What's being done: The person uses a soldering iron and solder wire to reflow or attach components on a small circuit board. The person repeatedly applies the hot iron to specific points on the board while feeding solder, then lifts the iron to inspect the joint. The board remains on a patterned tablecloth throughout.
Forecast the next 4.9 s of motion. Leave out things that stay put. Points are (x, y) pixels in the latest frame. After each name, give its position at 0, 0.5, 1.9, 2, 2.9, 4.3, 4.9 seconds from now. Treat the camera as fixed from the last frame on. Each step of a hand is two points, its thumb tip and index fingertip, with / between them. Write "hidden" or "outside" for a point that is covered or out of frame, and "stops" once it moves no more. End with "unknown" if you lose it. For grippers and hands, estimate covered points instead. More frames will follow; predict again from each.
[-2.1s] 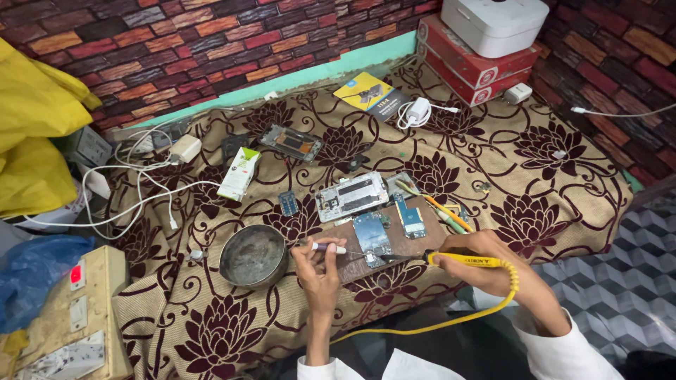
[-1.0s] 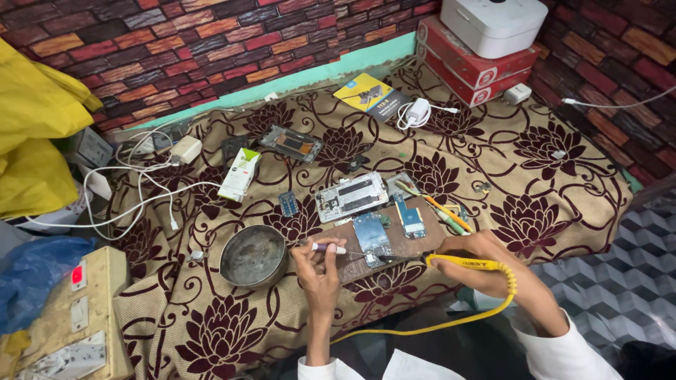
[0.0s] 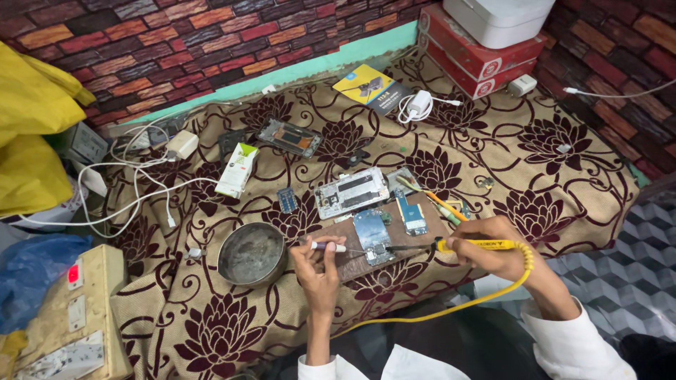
right hand: (454, 245)/(454, 252) (457, 237)/(456, 253) (451, 238)/(462, 252) (450, 242)/(459, 252) (450, 239)/(461, 253) (447, 249)/(450, 253) (439, 259)/(443, 258)

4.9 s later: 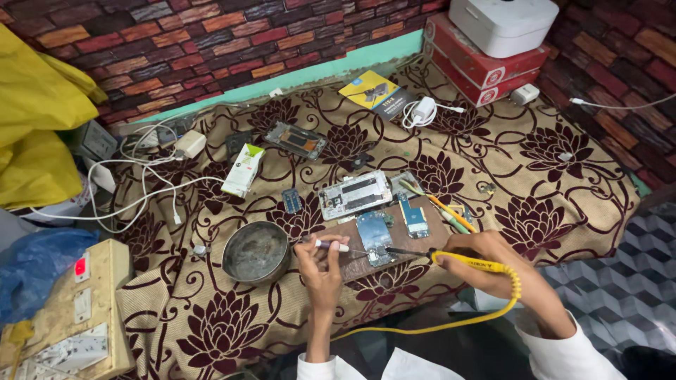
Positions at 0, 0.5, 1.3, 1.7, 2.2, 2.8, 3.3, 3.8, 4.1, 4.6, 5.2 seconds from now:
right hand: (442, 262)/(446, 261) (443, 256)/(451, 261) (443, 262)/(446, 261) (442, 255)/(454, 260) (446, 255)/(450, 257) (445, 257)/(452, 260) (451, 250)/(459, 259) (450, 250)/(452, 255) (448, 256)/(453, 257) (443, 261)/(454, 265) (445, 254)/(455, 259)

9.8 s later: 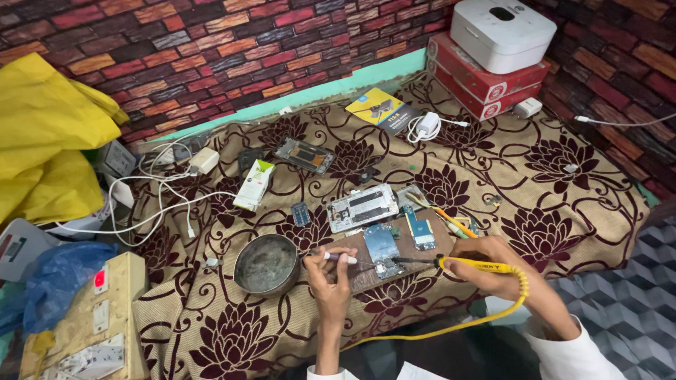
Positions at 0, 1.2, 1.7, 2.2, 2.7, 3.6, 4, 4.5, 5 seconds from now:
right hand: (450, 267)/(460, 273) (446, 271)/(458, 275) (453, 261)/(455, 263) (454, 263)/(462, 271) (452, 267)/(462, 273) (460, 255)/(462, 264) (457, 266)/(464, 272) (454, 271)/(456, 272) (463, 253)/(458, 263)

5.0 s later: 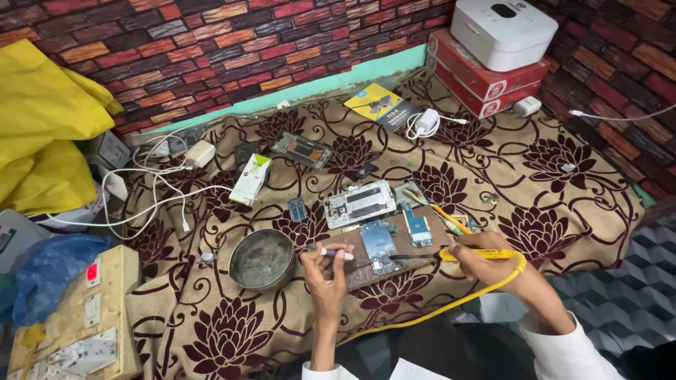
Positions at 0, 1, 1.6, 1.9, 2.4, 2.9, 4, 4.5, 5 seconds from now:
right hand: (460, 250)/(455, 260) (462, 247)/(462, 263) (454, 258)/(452, 258) (459, 249)/(463, 264) (453, 252)/(461, 265) (452, 258)/(454, 261) (453, 266)/(454, 270) (447, 268)/(448, 267) (456, 250)/(458, 262)

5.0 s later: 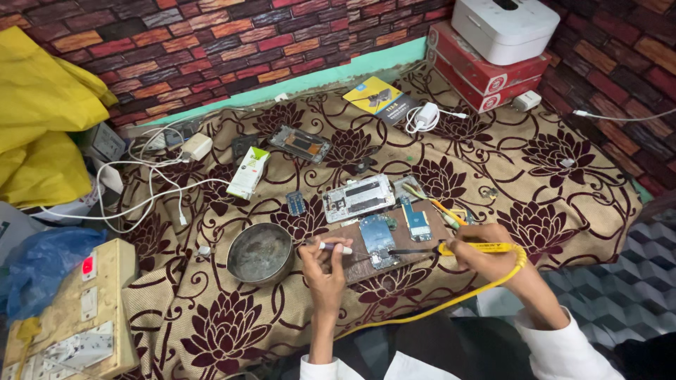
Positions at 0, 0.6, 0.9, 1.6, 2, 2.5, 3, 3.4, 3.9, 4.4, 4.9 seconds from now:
right hand: (455, 245)/(456, 256) (449, 257)/(452, 257) (452, 257)/(451, 256) (458, 237)/(460, 253) (458, 238)/(460, 253) (454, 252)/(457, 256) (448, 261)/(457, 265) stops

